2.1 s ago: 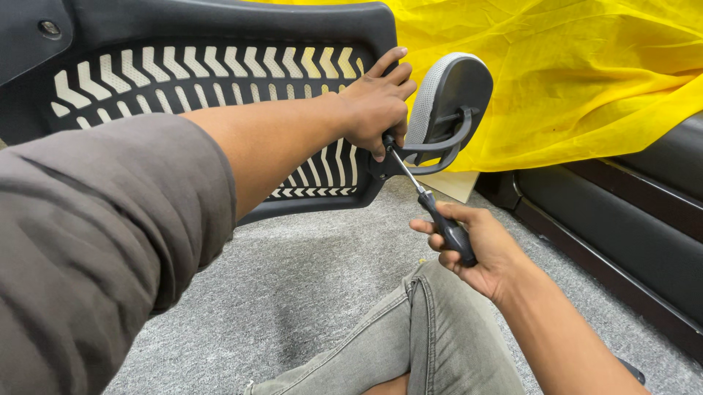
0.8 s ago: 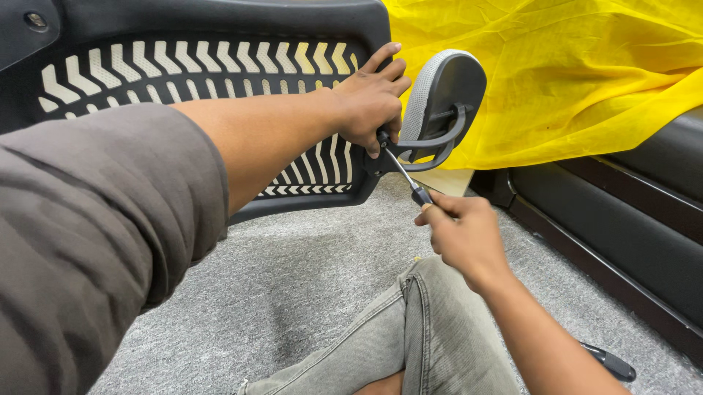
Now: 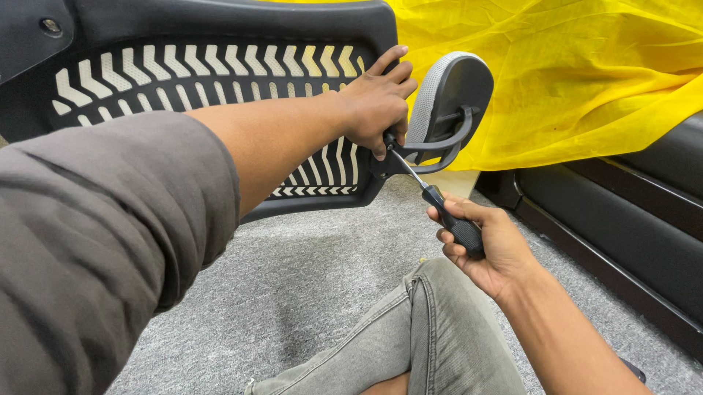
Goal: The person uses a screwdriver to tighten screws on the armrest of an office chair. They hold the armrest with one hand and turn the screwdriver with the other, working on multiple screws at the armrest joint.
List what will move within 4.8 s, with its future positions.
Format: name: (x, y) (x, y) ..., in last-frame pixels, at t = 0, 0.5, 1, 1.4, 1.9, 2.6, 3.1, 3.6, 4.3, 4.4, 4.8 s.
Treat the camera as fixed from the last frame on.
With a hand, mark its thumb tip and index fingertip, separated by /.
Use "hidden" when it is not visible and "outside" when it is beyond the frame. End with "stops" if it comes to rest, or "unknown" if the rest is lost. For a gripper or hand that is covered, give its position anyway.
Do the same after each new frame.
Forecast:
right hand: (450, 204)/(435, 196) (435, 220)/(429, 187) (449, 215)/(432, 194) (454, 213)/(433, 193) (451, 204)/(430, 211) (455, 207)/(440, 199) (432, 222)/(436, 208) (442, 221)/(426, 203) (443, 215)/(426, 211) (436, 226)/(433, 193) (438, 228)/(423, 210)

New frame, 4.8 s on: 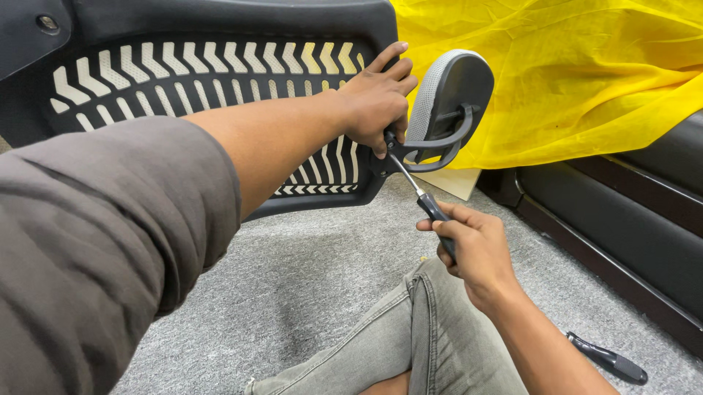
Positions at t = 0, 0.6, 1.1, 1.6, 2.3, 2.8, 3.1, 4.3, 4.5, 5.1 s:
black-handled screwdriver: (428, 204) (431, 201) (432, 202) (432, 198) (429, 199) (433, 198) (435, 196) (435, 194) (426, 190) (441, 193)
right hand: (438, 227)/(424, 209) (450, 214)/(428, 208) (452, 217)/(431, 208) (444, 218)/(425, 202) (444, 223)/(431, 202) (447, 218)/(432, 199) (447, 213)/(435, 195) (452, 211)/(437, 201) (430, 217)/(436, 187) (458, 209)/(441, 189)

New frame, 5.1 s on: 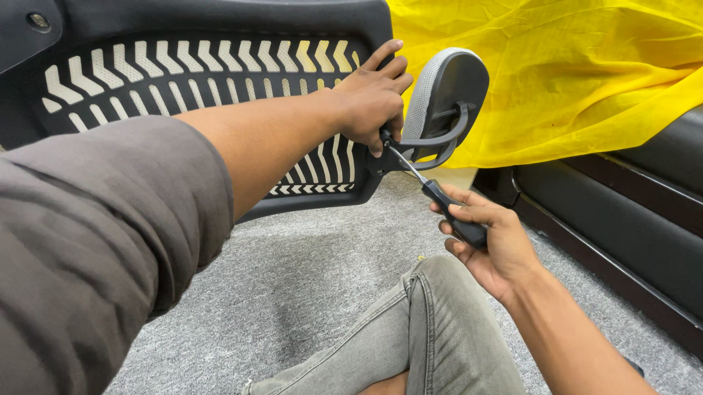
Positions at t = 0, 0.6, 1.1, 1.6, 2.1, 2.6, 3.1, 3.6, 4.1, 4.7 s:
right hand: (455, 210)/(438, 190) (430, 222)/(432, 195) (442, 214)/(432, 196) (443, 213)/(434, 196) (434, 221)/(433, 195) (445, 225)/(437, 193) (443, 205)/(427, 208) (447, 205)/(432, 207) (446, 209)/(436, 209) (448, 210)/(435, 213)

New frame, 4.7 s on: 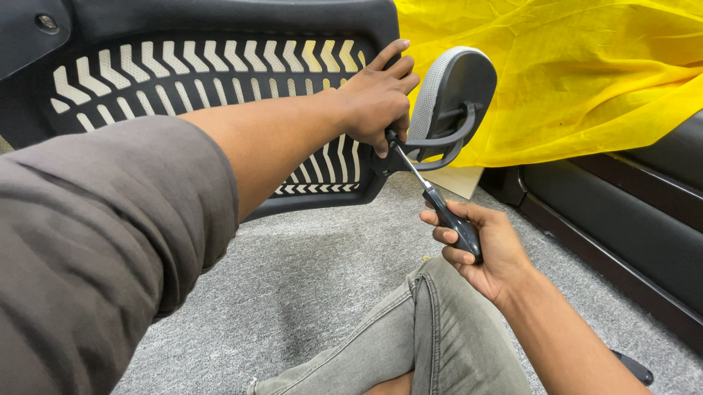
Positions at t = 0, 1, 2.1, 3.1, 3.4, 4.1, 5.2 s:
black-handled screwdriver: (437, 201) (438, 195) (442, 191) (442, 194) (437, 190) (430, 189) (429, 197)
left hand: (380, 157)/(401, 137) (380, 152)/(402, 133) (380, 151)/(401, 131) (382, 146)/(402, 129) (379, 143)/(395, 127) (379, 135)/(391, 128) (379, 149)/(395, 131)
right hand: (454, 206)/(442, 209) (458, 208)/(434, 195) (451, 205)/(433, 189) (449, 210)/(436, 188) (440, 211)/(433, 189) (438, 216)/(438, 179) (441, 209)/(429, 212)

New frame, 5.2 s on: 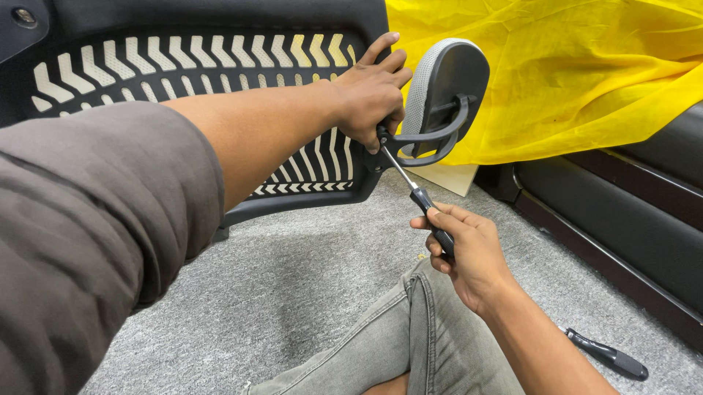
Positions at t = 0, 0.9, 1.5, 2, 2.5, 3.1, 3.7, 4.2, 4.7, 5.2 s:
black-handled screwdriver: (421, 199) (424, 198) (427, 194) (420, 195) (409, 206) (438, 190) (428, 194) stops
right hand: (432, 211)/(421, 213) (442, 211)/(428, 210) (433, 212)/(425, 208) (426, 230)/(434, 195) (427, 214)/(431, 189) (472, 206)/(456, 200) (442, 219)/(444, 200) (430, 223)/(438, 210) (434, 223)/(446, 205) (438, 223)/(447, 203)

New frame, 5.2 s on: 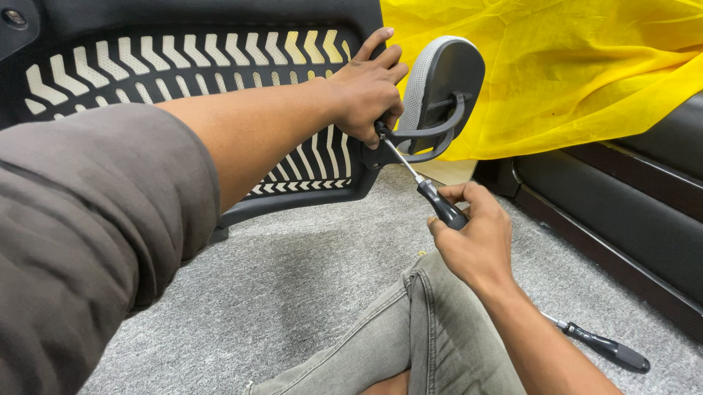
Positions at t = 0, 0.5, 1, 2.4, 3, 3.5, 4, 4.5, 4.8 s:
right hand: (436, 220)/(445, 199) (442, 211)/(447, 188) (440, 211)/(438, 186) (445, 207)/(437, 204) (442, 209)/(437, 219) (446, 208)/(451, 191) (449, 207)/(450, 195) (436, 214)/(444, 197) (437, 215)/(451, 199)

